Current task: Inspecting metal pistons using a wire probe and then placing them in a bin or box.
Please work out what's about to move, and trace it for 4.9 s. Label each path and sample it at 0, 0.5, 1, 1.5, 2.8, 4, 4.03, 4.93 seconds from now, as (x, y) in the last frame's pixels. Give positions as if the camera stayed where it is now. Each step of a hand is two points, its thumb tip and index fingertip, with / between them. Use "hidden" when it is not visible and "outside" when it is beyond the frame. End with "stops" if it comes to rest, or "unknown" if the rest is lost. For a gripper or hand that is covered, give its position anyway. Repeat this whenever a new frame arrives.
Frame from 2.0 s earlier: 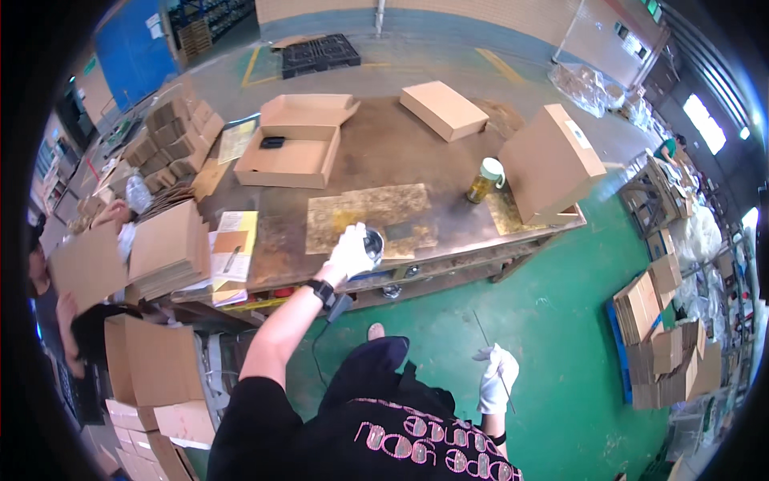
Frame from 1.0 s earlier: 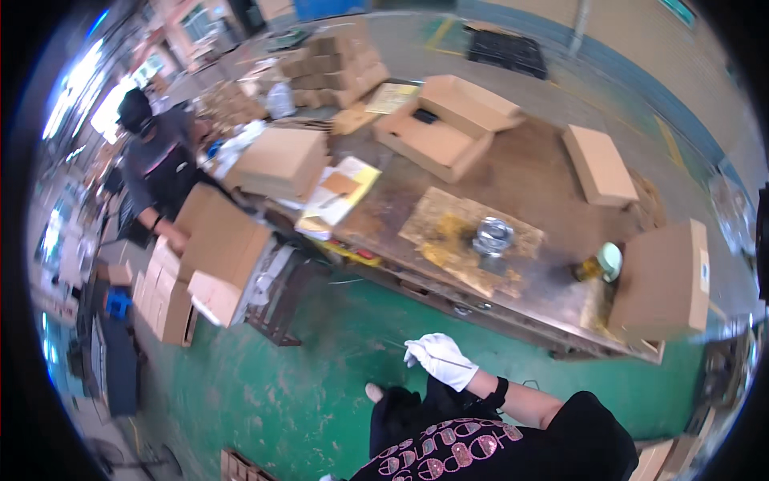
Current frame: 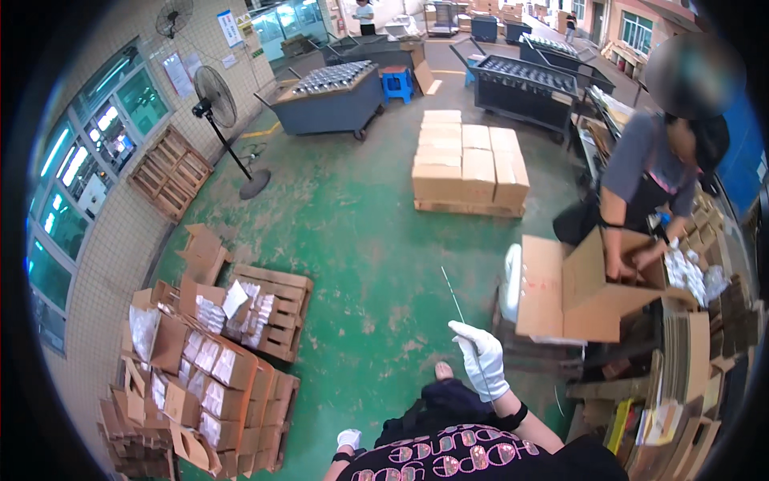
thin wire probe: (464, 325) (378, 169) (389, 108) (384, 77) (406, 42) (417, 50) (417, 50) hidden
left hand: (359, 433)/(357, 435) (357, 396)/(356, 399) (323, 201)/(324, 207) (333, 207)/(329, 209) (369, 114)/(368, 118) (401, 75)/(401, 78) (402, 75)/(401, 78) (398, 55)/(396, 58)
right hand: (459, 340)/(455, 328) (390, 201)/(384, 192) (395, 118)/(391, 131) (383, 86)/(383, 88) (408, 49)/(408, 51) (419, 52)/(418, 56) stops

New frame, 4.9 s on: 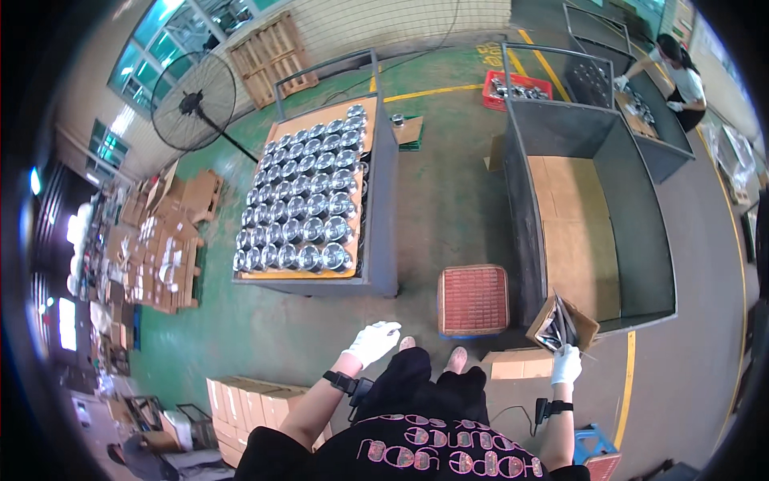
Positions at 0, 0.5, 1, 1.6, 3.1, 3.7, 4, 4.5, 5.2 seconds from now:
white printed paper slip: hidden (566, 344) (461, 318) (363, 294) (344, 279) (343, 278) (340, 280) (345, 279) (328, 271)
left hand: (396, 334)/(397, 326) (397, 337)/(397, 329) (444, 300)/(465, 319) (347, 281)/(368, 295) (334, 279)/(348, 282) (333, 276)/(349, 279) (331, 279)/(347, 281) (330, 278)/(343, 283) (325, 270)/(332, 268)
right hand: (560, 350)/(562, 352) (568, 347)/(569, 350) (487, 322)/(487, 321) (374, 294)/(375, 292) (347, 276)/(350, 279) (347, 276)/(350, 278) (346, 278)/(350, 281) (351, 280)/(355, 279) (332, 267)/(335, 264)

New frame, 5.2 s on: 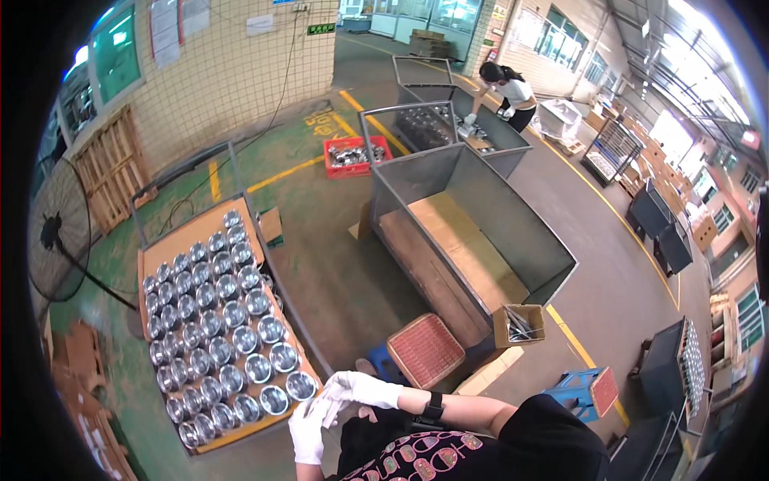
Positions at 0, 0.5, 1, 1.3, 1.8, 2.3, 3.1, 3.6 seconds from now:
white printed paper slip: (324, 403) (300, 361) (315, 266) (324, 230) (332, 202) (333, 192) (328, 198) (319, 197)
left hand: (322, 404)/(321, 397) (295, 369)/(293, 361) (310, 268)/(311, 271) (322, 231)/(318, 233) (328, 203)/(326, 202) (331, 197)/(327, 194) (320, 194)/(320, 197) (310, 203)/(312, 203)
right hand: (329, 396)/(324, 392) (303, 357)/(298, 358) (317, 258)/(316, 272) (327, 218)/(325, 233) (335, 190)/(331, 207) (344, 181)/(332, 187) (344, 189)/(338, 192) (333, 195)/(326, 201)

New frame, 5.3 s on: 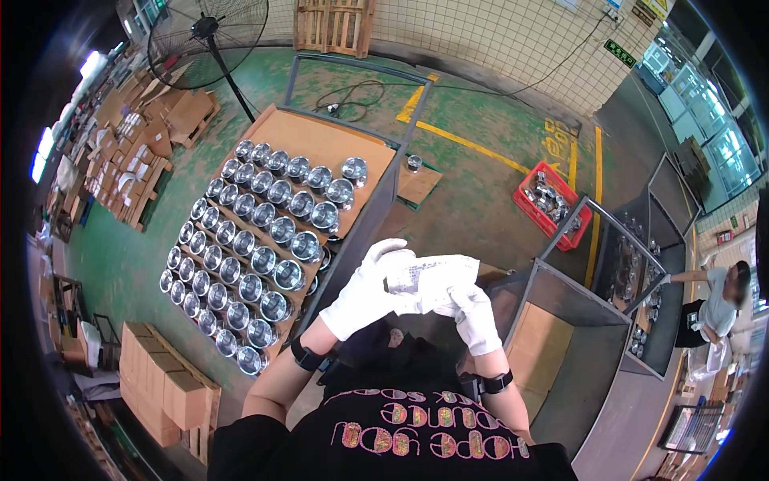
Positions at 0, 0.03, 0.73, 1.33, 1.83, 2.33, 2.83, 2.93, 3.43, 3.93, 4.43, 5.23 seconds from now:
white printed paper slip: (431, 284) (432, 284) (433, 281) (432, 270) (427, 267) (423, 268) (421, 266) (421, 266) (426, 269) (476, 284) (413, 304) (463, 290)
left hand: (416, 304)/(410, 258) (416, 304)/(410, 258) (415, 295)/(398, 238) (417, 292)/(413, 259) (402, 281)/(407, 255) (400, 285)/(404, 255) (395, 281)/(396, 248) (394, 282)/(394, 250) (401, 290)/(406, 258) (415, 299)/(422, 282) (392, 299)/(402, 276) (434, 305)/(453, 281)
right hand: (453, 289)/(447, 282) (454, 290)/(447, 282) (453, 292)/(450, 287) (442, 293)/(438, 285) (444, 282)/(436, 275) (440, 283)/(432, 275) (440, 281)/(431, 274) (442, 281)/(432, 275) (442, 281)/(433, 275) (472, 293)/(464, 286) (433, 295)/(423, 286) (467, 298)/(460, 294)

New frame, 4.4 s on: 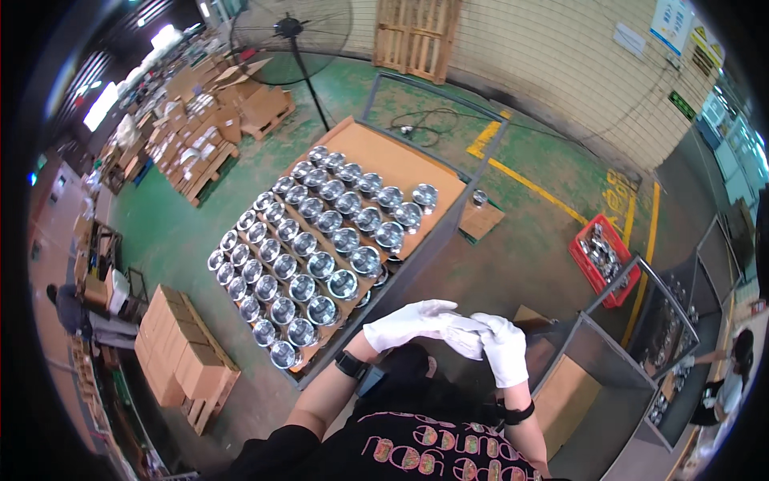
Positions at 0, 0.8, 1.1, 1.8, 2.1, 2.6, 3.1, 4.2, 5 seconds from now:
white printed paper slip: (463, 335) (512, 330) (524, 338) (493, 465) outside (505, 477) (535, 451) (535, 369) (542, 309)
shiny metal piston: (424, 197) (424, 197) (424, 197) hidden hidden hidden hidden (422, 210) (476, 174)
left hand: (445, 327)/(457, 307) (484, 340)/(504, 320) (523, 333)/(523, 330) (490, 450)/(492, 449) outside (501, 473)/(503, 470) (536, 442)/(534, 439) (435, 226)/(432, 225) (462, 150)/(470, 150)
right hand: (483, 330)/(476, 320) (513, 338)/(508, 333) (516, 351)/(515, 345) (485, 470)/(492, 472) outside outside/(504, 479) (538, 457)/(538, 450) (529, 366)/(529, 365) (538, 307)/(537, 304)

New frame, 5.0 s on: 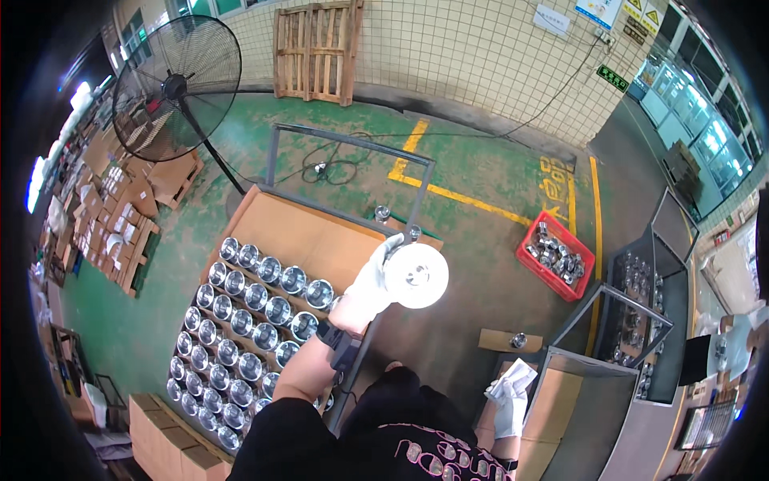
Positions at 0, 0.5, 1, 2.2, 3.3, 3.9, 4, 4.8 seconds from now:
white printed paper slip: (512, 380) (517, 380) (514, 382) (514, 381) (511, 385) (523, 391) (528, 405) outside
shiny metal piston: (415, 274) (420, 269) (421, 268) (421, 265) (341, 277) (340, 268) (348, 269) hidden
left hand: (392, 245)/(401, 236) (400, 239)/(412, 234) (403, 233)/(416, 234) (401, 233)/(413, 234) (363, 284)/(358, 285) (363, 275)/(359, 275) (370, 268)/(366, 272) outside
right hand: (507, 380)/(506, 375) (511, 381)/(510, 376) (507, 383)/(507, 377) (508, 381)/(507, 376) (507, 389)/(506, 384) (519, 392)/(515, 387) (523, 402)/(519, 396) outside

